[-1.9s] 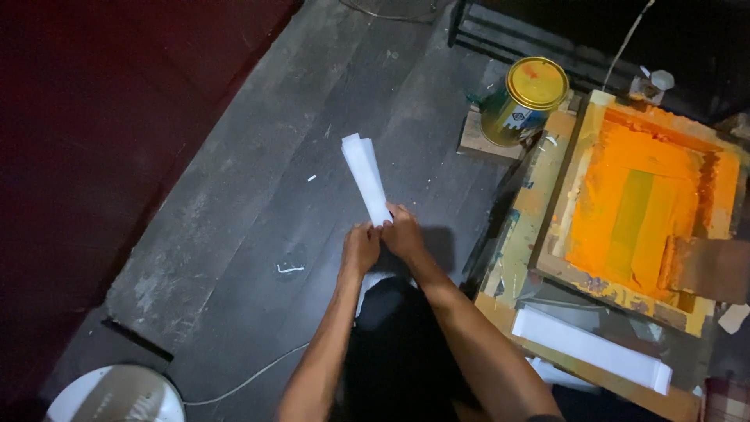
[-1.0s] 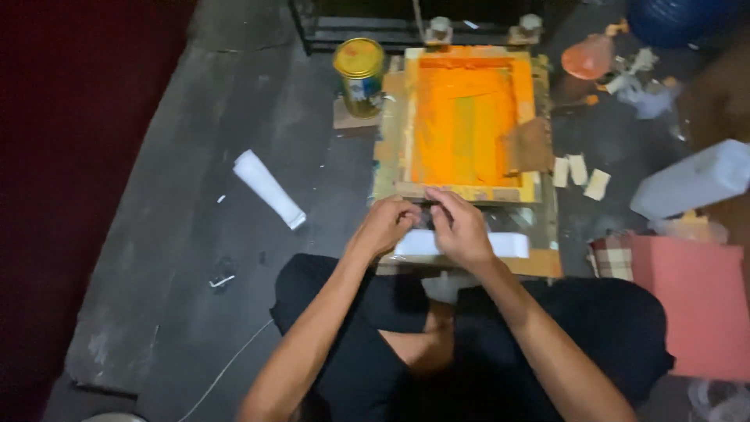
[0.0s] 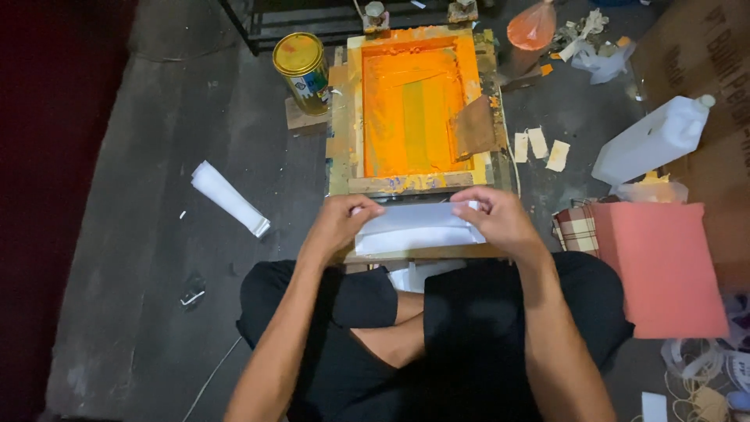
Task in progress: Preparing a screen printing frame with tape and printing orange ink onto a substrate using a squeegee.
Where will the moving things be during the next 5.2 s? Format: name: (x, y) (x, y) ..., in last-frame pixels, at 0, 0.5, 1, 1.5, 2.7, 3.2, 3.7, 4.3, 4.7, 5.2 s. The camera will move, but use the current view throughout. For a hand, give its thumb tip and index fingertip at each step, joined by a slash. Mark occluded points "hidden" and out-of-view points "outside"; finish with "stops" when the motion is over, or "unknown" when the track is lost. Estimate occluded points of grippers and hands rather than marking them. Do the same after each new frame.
wooden screen printing frame with orange ink: (416, 111) (416, 111) (421, 105) (421, 64) (425, 59) (425, 61) (426, 61) (423, 73) (422, 107) (419, 108)
white fabric strip: (420, 217) (433, 204) (455, 214) (427, 160) (418, 146) (419, 143) (419, 144) (417, 155) hidden hidden
left hand: (377, 213)/(381, 213) (374, 196)/(377, 188) (394, 185)/(375, 166) (382, 113)/(349, 79) (382, 102)/(345, 67) (383, 102)/(347, 66) (383, 101)/(347, 66) (385, 130)/(375, 116) (393, 189)/(386, 173) (399, 191)/(390, 172)
right hand: (457, 212)/(451, 197) (496, 200)/(497, 185) (529, 205)/(512, 191) (453, 203)/(465, 171) (409, 217)/(417, 184) (410, 207)/(417, 180) (411, 209)/(418, 180) (438, 202)/(430, 190) (451, 201)/(442, 194) (472, 138)/(506, 130)

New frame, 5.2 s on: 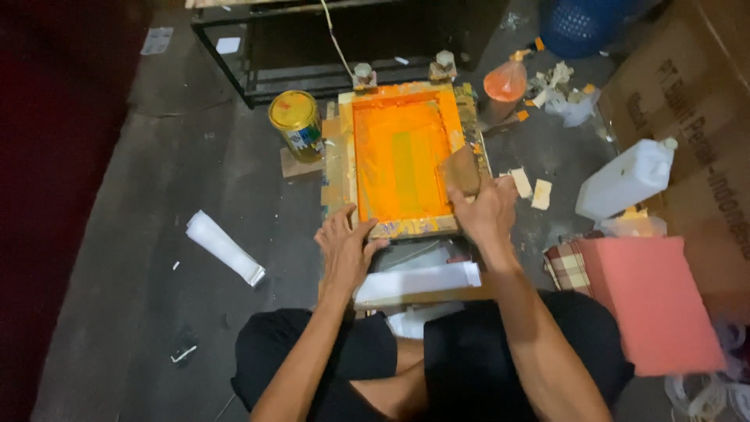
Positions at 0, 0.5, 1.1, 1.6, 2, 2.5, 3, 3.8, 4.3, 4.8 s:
wooden squeegee: (462, 172) (396, 146) (394, 154) (398, 185) (387, 132) (395, 193) (389, 153) (399, 223) (387, 138) (391, 208)
left hand: (387, 240)/(378, 222) (385, 170)/(387, 159) (370, 169)/(384, 164) (383, 202)/(394, 189) (371, 150)/(385, 143) (378, 205)/(394, 197) (373, 169)/(389, 163) (381, 230)/(397, 221) (371, 154)/(385, 145) (377, 219)/(392, 210)
right hand: (451, 188)/(483, 179) (416, 167)/(416, 160) (414, 167)/(402, 163) (426, 201)/(414, 203) (411, 145)/(411, 149) (420, 197)/(423, 203) (414, 163)/(412, 168) (426, 224)/(425, 225) (409, 150)/(405, 155) (414, 213)/(421, 217)

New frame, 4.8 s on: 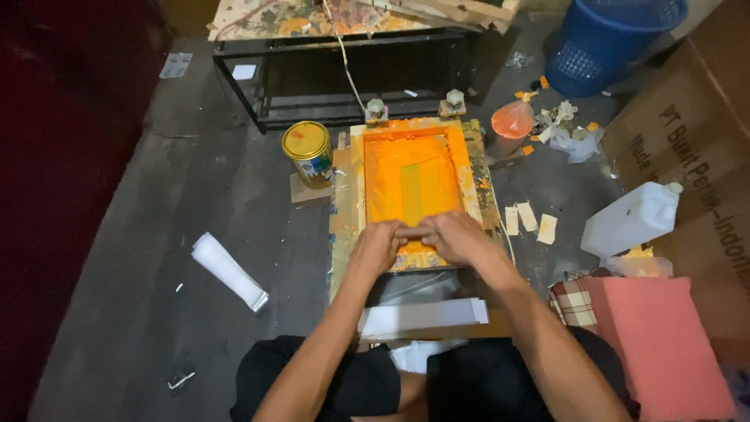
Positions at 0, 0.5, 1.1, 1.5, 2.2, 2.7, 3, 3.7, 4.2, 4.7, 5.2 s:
wooden squeegee: (414, 233) (412, 189) (410, 212) (416, 236) (409, 190) (416, 247) (416, 212) (411, 216) (416, 230) (408, 182) (416, 254)
left hand: (393, 241)/(407, 232) (390, 193)/(407, 188) (390, 220)/(403, 212) (392, 249)/(402, 243) (390, 195)/(404, 184) (392, 253)/(406, 244) (394, 220)/(409, 210) (392, 222)/(407, 216) (392, 238)/(407, 234) (388, 187)/(403, 180) (397, 262)/(408, 254)
right hand: (431, 237)/(437, 241) (432, 191)/(425, 195) (435, 215)/(434, 220) (437, 244)/(442, 249) (427, 189)/(419, 191) (439, 255)/(439, 255) (441, 217)/(432, 218) (432, 219)/(425, 220) (438, 239)/(435, 238) (427, 184)/(416, 182) (435, 262)/(431, 260)

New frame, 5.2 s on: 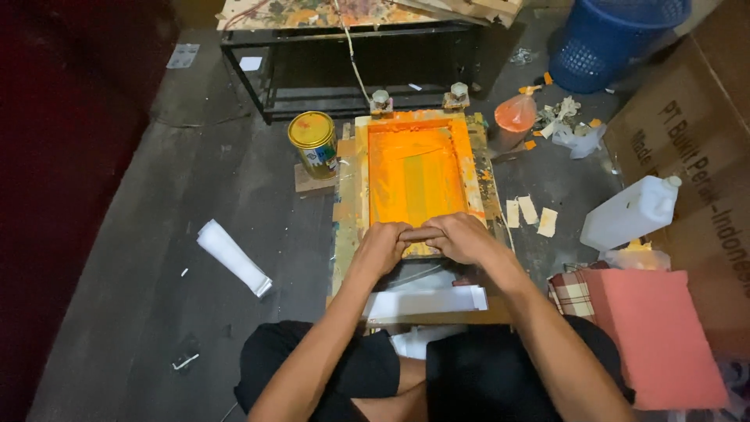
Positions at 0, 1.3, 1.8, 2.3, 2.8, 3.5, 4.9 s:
wooden squeegee: (420, 234) (421, 231) (415, 163) (418, 221) (416, 179) (415, 216) (419, 237)
left hand: (400, 243)/(412, 235) (398, 237)/(407, 239) (395, 167)/(410, 162) (395, 229)/(407, 225) (398, 183)/(409, 183) (396, 223)/(410, 215) (398, 243)/(410, 238)
right hand: (438, 242)/(434, 240) (435, 239)/(437, 241) (432, 164)/(421, 163) (437, 226)/(435, 226) (432, 183)/(425, 182) (434, 217)/(429, 217) (435, 243)/(438, 246)

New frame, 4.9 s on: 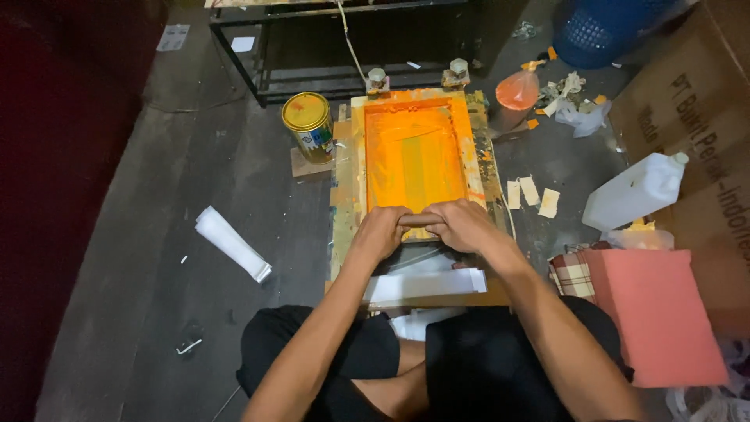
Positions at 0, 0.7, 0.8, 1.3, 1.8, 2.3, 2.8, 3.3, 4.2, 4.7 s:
wooden squeegee: (420, 220) (410, 120) (409, 129) (417, 221) (428, 211) (445, 202) (485, 176) (488, 176) (487, 182) (490, 123)
left hand: (399, 227)/(411, 222) (390, 161)/(406, 150) (391, 167)/(407, 165) (396, 221)/(409, 216) (401, 217)/(412, 205) (400, 214)/(409, 193) (397, 209)/(374, 181) (397, 211)/(373, 184) (398, 213)/(372, 188) (384, 235)/(361, 201)
right hand: (436, 225)/(438, 229) (430, 157)/(419, 153) (430, 165)/(420, 160) (441, 222)/(434, 223) (436, 214)/(429, 212) (429, 214)/(426, 211) (474, 188)/(479, 182) (475, 186)/(488, 181) (482, 191)/(500, 196) (483, 213)/(511, 196)

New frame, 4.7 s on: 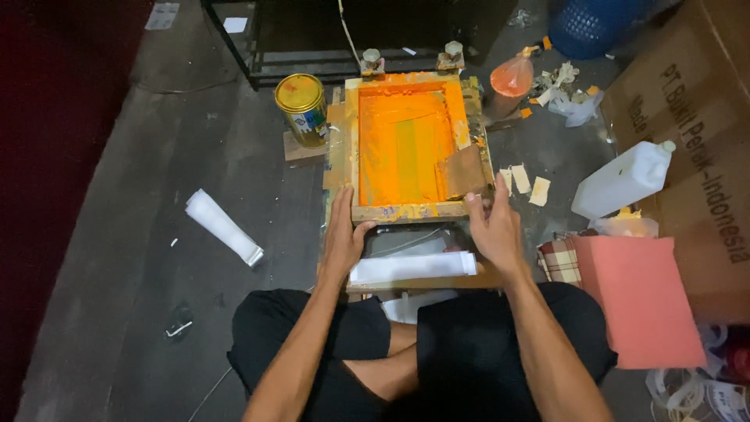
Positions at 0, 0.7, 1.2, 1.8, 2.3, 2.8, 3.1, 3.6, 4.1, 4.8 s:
wooden screen printing frame with orange ink: (410, 147) (414, 115) (414, 93) (419, 94) (419, 94) (421, 95) (419, 94) (415, 130) (413, 141) (423, 137)
white fabric strip: hidden (407, 174) (407, 174) (407, 169) (410, 176) (405, 177) (398, 185) (425, 274) (433, 254) (205, 201)
left hand: (374, 219)/(351, 185) (365, 158)/(323, 126) (359, 117)/(310, 85) (361, 114)/(314, 82) (367, 118)/(321, 86) (366, 118)/(319, 86) (365, 125)/(321, 92) (374, 190)/(338, 159) (376, 217)/(344, 181) (247, 204)/(242, 197)
right hand: (471, 195)/(499, 180) (480, 162)/(525, 128) (454, 186)/(467, 167) (417, 218)/(415, 206) (421, 225)/(418, 219) (408, 225)/(413, 219) (419, 219)/(416, 217) (477, 242)/(476, 243) (477, 221)/(478, 213) (267, 182)/(259, 164)

